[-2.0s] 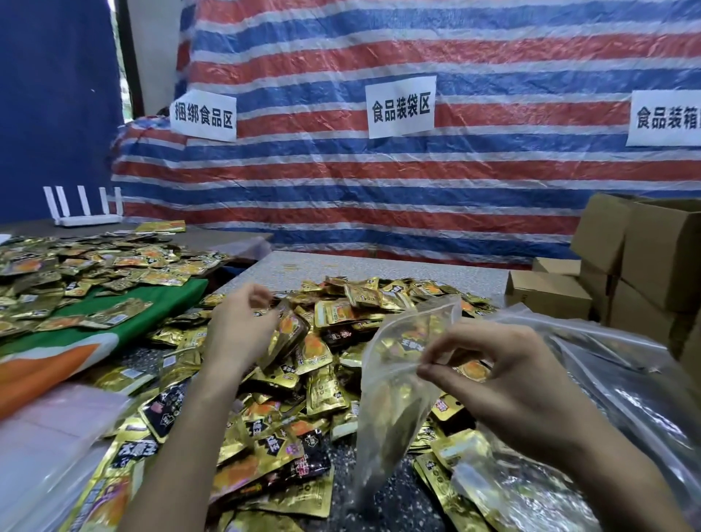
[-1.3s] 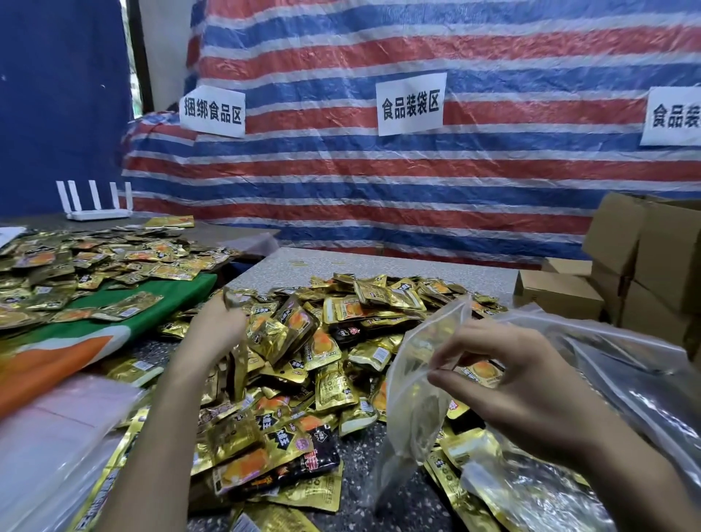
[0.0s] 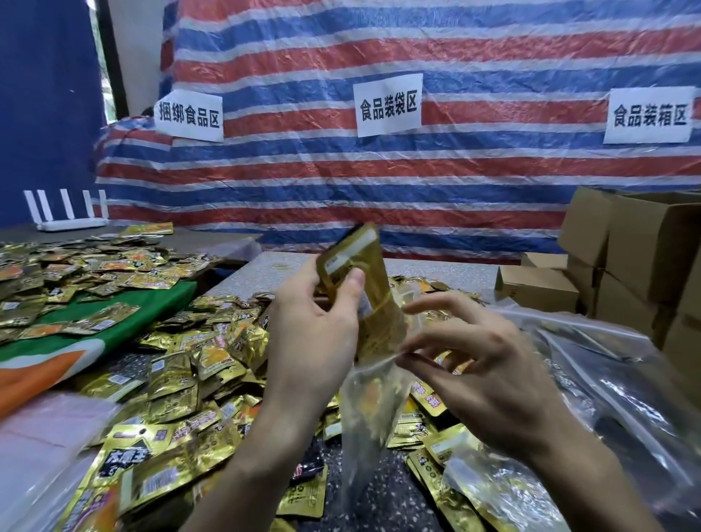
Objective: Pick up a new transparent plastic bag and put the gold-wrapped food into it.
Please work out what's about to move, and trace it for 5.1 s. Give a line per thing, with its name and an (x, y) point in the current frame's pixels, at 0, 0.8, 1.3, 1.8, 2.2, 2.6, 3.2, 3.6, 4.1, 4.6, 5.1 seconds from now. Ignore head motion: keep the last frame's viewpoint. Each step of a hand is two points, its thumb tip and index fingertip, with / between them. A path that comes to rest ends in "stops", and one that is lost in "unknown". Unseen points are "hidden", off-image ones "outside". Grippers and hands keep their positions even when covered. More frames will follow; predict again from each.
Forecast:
transparent zip bag: (372, 406) (378, 408) (365, 413) (376, 414) (381, 406) (392, 405) (387, 433) (414, 443) (395, 445) (397, 431) (384, 408)
gold snack packets: (367, 444) (369, 463) (347, 451) (359, 458) (364, 465) (381, 454) (380, 466) (405, 475) (384, 488) (378, 485) (364, 467)
gold snack packets: (364, 291) (389, 414) (378, 418) (389, 429) (404, 423) (416, 408) (410, 440) (435, 457) (433, 452) (423, 444) (401, 426)
left hand: (359, 273)/(370, 278) (365, 313)/(358, 316) (366, 357)/(361, 340) (326, 361)/(336, 358) (307, 341)/(306, 303) (326, 333)/(312, 309) (388, 350)/(376, 330) (408, 361)/(397, 351) (380, 339)/(373, 356) (350, 330)/(350, 341) (319, 320)/(323, 326)
right hand: (396, 361)/(396, 362) (413, 350)/(415, 350) (382, 361)/(400, 370) (447, 377)/(440, 381) (476, 360)/(457, 351) (473, 348)/(473, 326) (386, 366)/(383, 351) (402, 371)/(398, 360) (401, 378)/(400, 372) (417, 376)/(424, 384) (447, 385)/(455, 390)

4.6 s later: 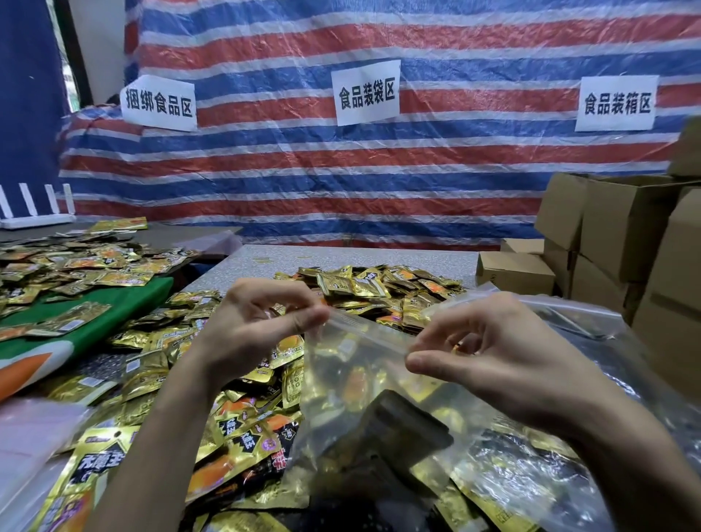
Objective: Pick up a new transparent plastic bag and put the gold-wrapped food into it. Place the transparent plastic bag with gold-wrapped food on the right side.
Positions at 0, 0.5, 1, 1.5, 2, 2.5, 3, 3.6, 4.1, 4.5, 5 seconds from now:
transparent zip bag: (378, 417) (365, 395) (367, 397) (350, 413) (527, 189) (528, 302) (534, 306) stops
transparent zip bag: hidden hidden hidden hidden hidden hidden hidden outside (19, 482) (276, 402) (292, 419)
gold snack packets: (361, 472) (348, 455) (351, 446) (318, 474) (502, 219) hidden hidden hidden hidden hidden hidden
gold snack packets: (405, 428) (381, 412) (388, 415) (379, 430) (538, 206) hidden hidden hidden hidden hidden hidden
gold and orange snack packets: hidden hidden hidden hidden hidden hidden (129, 491) (129, 491) (129, 491) (155, 471) (178, 453)
left hand: (330, 318)/(330, 329) (299, 309)/(303, 315) (323, 304)/(323, 320) (372, 291)/(363, 307) (445, 329)/(441, 285) (423, 323)/(420, 308) (298, 328)/(312, 314) (23, 465)/(4, 474) (60, 363)/(62, 359) (311, 391)/(288, 354) (268, 347)/(251, 360)
right hand: (399, 361)/(406, 369) (429, 369)/(438, 373) (439, 397)/(469, 399) (399, 390)/(403, 392) (567, 194)/(564, 219) (519, 262)/(511, 266) (402, 353)/(337, 353) (350, 414)/(325, 418) (337, 392)/(319, 390) (320, 415)/(299, 373) (367, 405)/(348, 411)

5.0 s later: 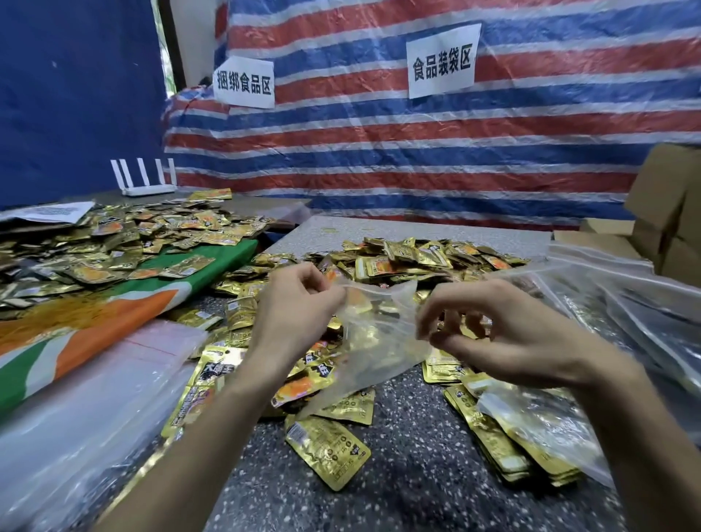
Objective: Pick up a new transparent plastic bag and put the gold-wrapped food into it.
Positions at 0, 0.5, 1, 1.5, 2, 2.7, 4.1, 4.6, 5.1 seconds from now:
transparent zip bag: (370, 342) (413, 364) (398, 374) (395, 371) (414, 353) (431, 353) (430, 346) (422, 354) (420, 358)
gold and orange snack packets: (277, 367) (285, 364) (302, 306) (373, 269) (414, 393) (429, 394) (431, 376) (424, 386) (414, 392)
gold snack packets: hidden (314, 376) (314, 376) (314, 376) (314, 376) (339, 371) (382, 219) (394, 236) (425, 319)
left hand: (352, 289)/(338, 298) (288, 385)/(284, 348) (304, 318)/(307, 272) (373, 304)/(372, 221) (396, 302)/(400, 249) (334, 355)/(339, 343) (367, 228)/(351, 211) (396, 226)/(379, 221) (446, 255)/(417, 264)
right hand: (433, 336)/(417, 338) (463, 324)/(452, 332) (441, 339)/(433, 349) (428, 339)/(426, 343) (450, 311)/(449, 316) (464, 303)/(464, 311) (461, 302)/(457, 310) (440, 307)/(437, 309) (435, 298)/(430, 294)

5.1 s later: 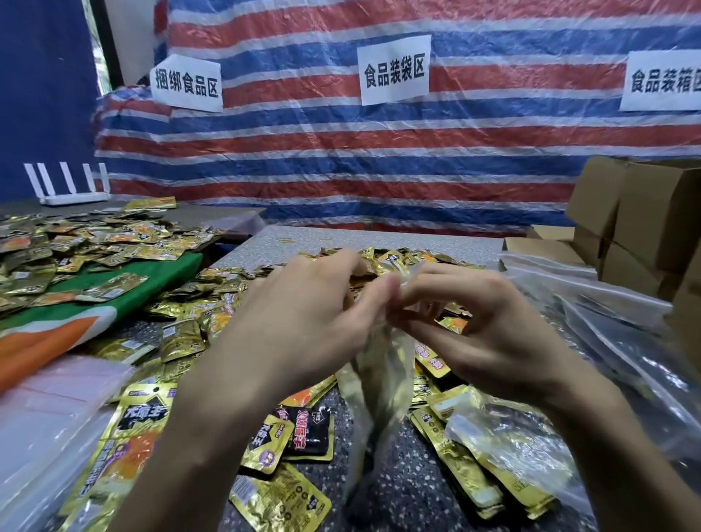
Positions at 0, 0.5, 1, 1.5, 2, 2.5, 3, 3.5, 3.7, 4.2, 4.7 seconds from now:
transparent zip bag: (378, 395) (374, 377) (369, 364) (377, 358) (392, 363) (398, 383) (397, 383) (404, 379) (400, 380) (386, 364) (413, 381)
gold and orange snack packets: (370, 455) (372, 426) (358, 418) (353, 412) (366, 419) (376, 430) (375, 430) (368, 433) (367, 431) (351, 411) (362, 422)
gold snack packets: (381, 356) (382, 399) (373, 391) (372, 382) (389, 392) (402, 402) (402, 403) (398, 409) (396, 412) (377, 393) (398, 412)
left hand: (403, 273)/(371, 282) (361, 326)/(357, 331) (330, 300)/(352, 294) (314, 294)/(302, 267) (346, 298)/(331, 270) (384, 304)/(377, 283) (396, 309)/(391, 316) (362, 298)/(366, 313) (348, 289)/(349, 301) (314, 281)/(322, 288) (338, 283)/(335, 297)
right hand: (393, 321)/(388, 317) (410, 328)/(405, 307) (438, 320)/(432, 312) (462, 303)/(458, 276) (450, 304)/(443, 270) (389, 307)/(389, 308) (386, 308)/(395, 313) (398, 319)/(401, 323) (417, 322)/(421, 328) (469, 321)/(467, 327) (523, 339)/(542, 357)

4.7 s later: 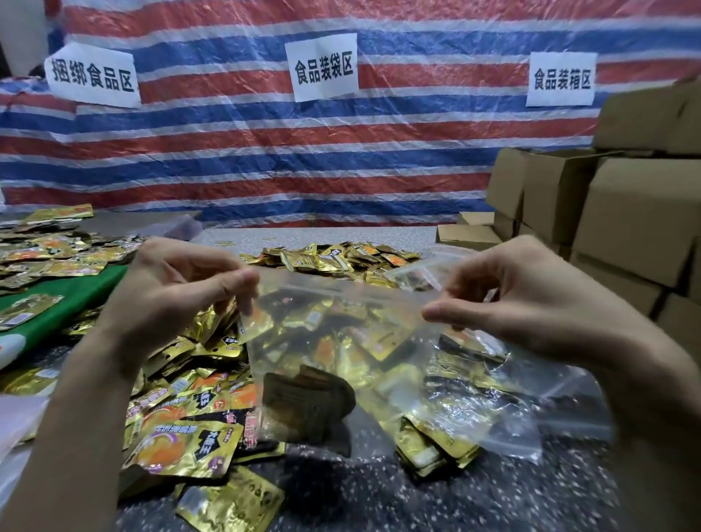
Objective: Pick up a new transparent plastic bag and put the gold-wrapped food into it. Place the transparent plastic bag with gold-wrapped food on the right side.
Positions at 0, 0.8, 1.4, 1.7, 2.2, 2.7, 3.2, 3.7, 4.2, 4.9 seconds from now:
transparent zip bag: (334, 362) (589, 408) stops
transparent zip bag with red line: hidden hidden hidden hidden outside (164, 413) (305, 447) (313, 425) (334, 373) (350, 347)
gold and orange snack packets: (296, 408) (581, 436) (590, 439) stops
left hand: (267, 280)/(266, 294) (525, 332)/(520, 328) (329, 372)/(333, 374) (122, 436)/(121, 418) outside (197, 395)/(190, 392) (334, 443)/(314, 464) (281, 416)/(279, 435) (294, 334)/(298, 344) (296, 337)/(302, 327)
right hand: (430, 313)/(450, 327) (579, 297)/(587, 269) (390, 341)/(390, 341) (331, 392)/(325, 393) (342, 411)/(334, 407) (337, 409)/(331, 397) (341, 421)/(341, 415) (352, 425)/(330, 386) (394, 383)/(385, 381) (413, 372)/(401, 370)

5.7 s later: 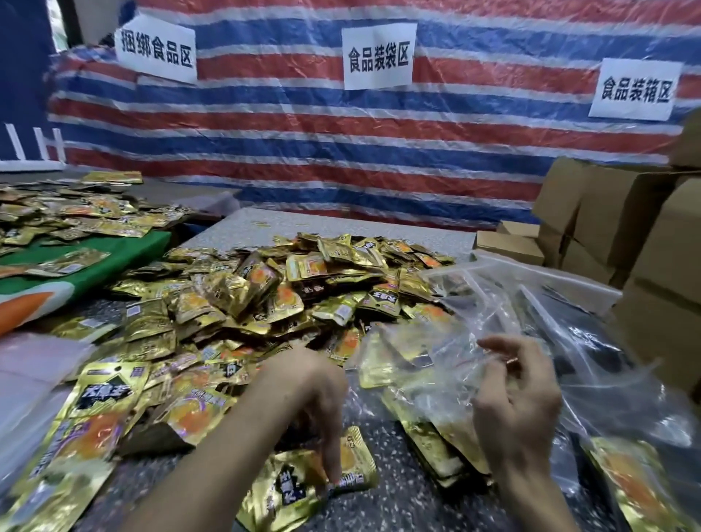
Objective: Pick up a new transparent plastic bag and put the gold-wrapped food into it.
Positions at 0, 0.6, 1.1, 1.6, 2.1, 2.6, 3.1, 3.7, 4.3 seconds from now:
transparent zip bag with red line: (427, 378) (389, 338) (352, 339) (342, 357) (354, 351) (376, 346) (384, 347) (386, 349) (401, 322)
gold and orange snack packets: (307, 477) (284, 278) (330, 261) (348, 257) (356, 277) (383, 337) (380, 362) (382, 390) hidden
left hand: (336, 469)/(315, 441) (279, 274)/(295, 240) (324, 223)/(319, 221) (349, 231)/(349, 225) (370, 265)/(355, 256) (376, 333)/(398, 298) (338, 239)/(352, 257) (382, 372)/(390, 335) (358, 321)/(355, 328)
right hand: (490, 359)/(478, 340) (422, 328)/(402, 333) (381, 311)/(369, 307) (378, 306)/(383, 298) (381, 317)/(387, 313) (392, 312)/(402, 306) (416, 299)/(427, 295) (416, 307)/(425, 300) (434, 301)/(441, 294)

